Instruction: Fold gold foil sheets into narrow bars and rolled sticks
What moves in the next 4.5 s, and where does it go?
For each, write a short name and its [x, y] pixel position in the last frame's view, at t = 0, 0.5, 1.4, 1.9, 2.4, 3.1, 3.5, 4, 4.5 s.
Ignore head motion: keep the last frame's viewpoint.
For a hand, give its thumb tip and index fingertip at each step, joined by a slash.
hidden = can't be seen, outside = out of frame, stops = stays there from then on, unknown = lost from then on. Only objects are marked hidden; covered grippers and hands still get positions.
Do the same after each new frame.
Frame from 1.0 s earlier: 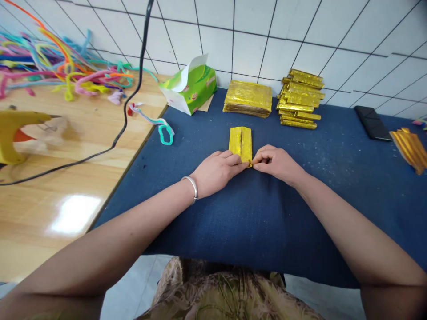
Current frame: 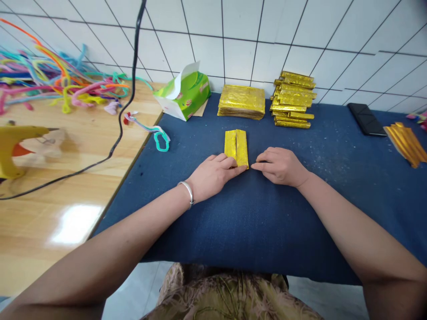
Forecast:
folded gold foil sheet: [236, 149] [237, 149] [236, 148] [234, 146] [232, 144] [233, 145] [245, 154] [243, 156] [245, 158]
left hand: [230, 174]/[247, 169] [231, 174]/[248, 169] [235, 182]/[242, 171] [233, 183]/[241, 169] [230, 180]/[235, 168] [234, 179]/[235, 168] [227, 167]/[229, 166] [232, 169]/[231, 164] [227, 167]/[233, 160]
right hand: [262, 171]/[252, 171] [263, 169]/[251, 168] [250, 174]/[246, 167] [246, 176]/[240, 164] [242, 182]/[234, 167] [244, 181]/[236, 165] [238, 195]/[224, 178] [256, 160]/[252, 142] [260, 155]/[258, 143]

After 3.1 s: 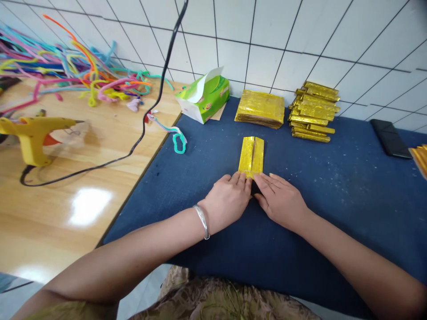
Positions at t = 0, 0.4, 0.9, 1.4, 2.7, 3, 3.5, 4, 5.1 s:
folded gold foil sheet: [252, 157] [263, 168] [260, 169] [262, 171] [254, 183] [256, 168] stops
left hand: [250, 193]/[251, 180] [244, 180]/[245, 178] [249, 182]/[247, 176] [244, 180]/[250, 172] [237, 175]/[248, 166] [242, 159]/[251, 153] [240, 157]/[248, 151] [242, 159]/[249, 153] [252, 163]/[254, 151]
right hand: [259, 195]/[253, 178] [253, 210]/[241, 191] [273, 175]/[271, 157] [278, 170]/[275, 157] [256, 185]/[253, 163] [262, 168]/[257, 152] [264, 166]/[259, 152] stops

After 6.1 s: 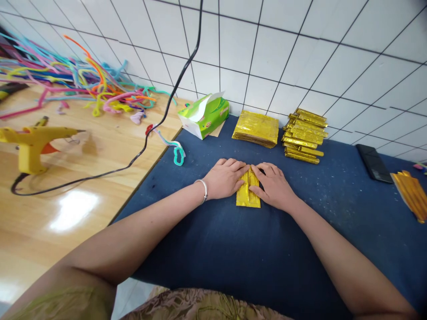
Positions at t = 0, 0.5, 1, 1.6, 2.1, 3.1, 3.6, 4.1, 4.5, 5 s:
left hand: [245, 181]/[251, 168] [245, 182]/[251, 167] [244, 182]/[250, 167] [235, 173]/[242, 168] [236, 173]/[241, 168] [240, 179]/[241, 164] [238, 176]/[239, 163] [237, 177]/[240, 163] [235, 187]/[242, 182] [234, 205]/[236, 195]
right hand: [252, 187]/[252, 167] [252, 186]/[252, 167] [252, 187]/[254, 167] [256, 186]/[256, 168] [256, 186]/[256, 168] [259, 185]/[258, 169] [259, 187]/[255, 167] [255, 194]/[247, 191] [255, 196]/[248, 193] [254, 197]/[251, 197]

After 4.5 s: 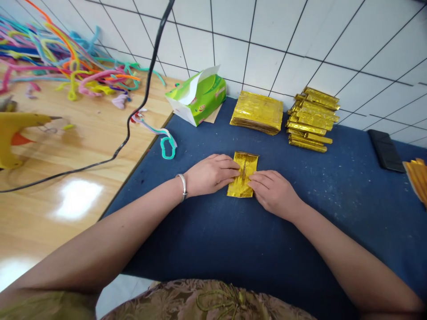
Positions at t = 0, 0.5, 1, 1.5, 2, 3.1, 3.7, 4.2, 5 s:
left hand: [233, 180]/[241, 175] [232, 200]/[234, 188] [232, 191]/[235, 188] [232, 184]/[234, 185] [233, 182]/[230, 184] [236, 187]/[242, 186] [235, 200]/[241, 190] [235, 204]/[240, 192] [235, 199]/[237, 194]
right hand: [256, 190]/[248, 186] [255, 191]/[251, 190] [255, 189]/[251, 188] [254, 187]/[253, 189] [253, 183]/[253, 187] [250, 185]/[255, 183] [252, 197]/[244, 190] [249, 210]/[242, 196] [252, 204]/[242, 194]

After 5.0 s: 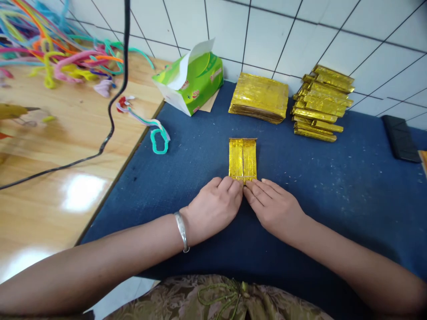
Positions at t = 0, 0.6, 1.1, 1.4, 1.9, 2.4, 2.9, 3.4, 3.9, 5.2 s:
folded gold foil sheet: [243, 161] [226, 175] [226, 175] [225, 174] [228, 179] [227, 174] stops
left hand: [235, 195]/[238, 190] [207, 158]/[214, 160] [207, 172]/[216, 169] [206, 178]/[213, 173] [208, 182]/[213, 175] [208, 181]/[216, 174] [208, 181]/[214, 174] [208, 180]/[214, 174] [207, 180]/[215, 173] [203, 185]/[211, 181]
right hand: [254, 201]/[243, 190] [250, 186]/[247, 182] [246, 194]/[241, 185] [248, 191]/[240, 173] [250, 191]/[240, 170] [251, 187]/[237, 172] [251, 186]/[238, 175] [252, 186]/[241, 182] [251, 187]/[241, 181] [251, 192]/[241, 183]

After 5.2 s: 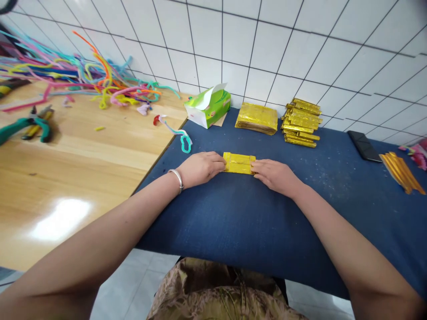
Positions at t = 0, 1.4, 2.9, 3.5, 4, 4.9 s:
right hand: [258, 176]/[250, 171] [259, 175]/[253, 170] [259, 173]/[255, 175] [258, 171]/[258, 174] unknown

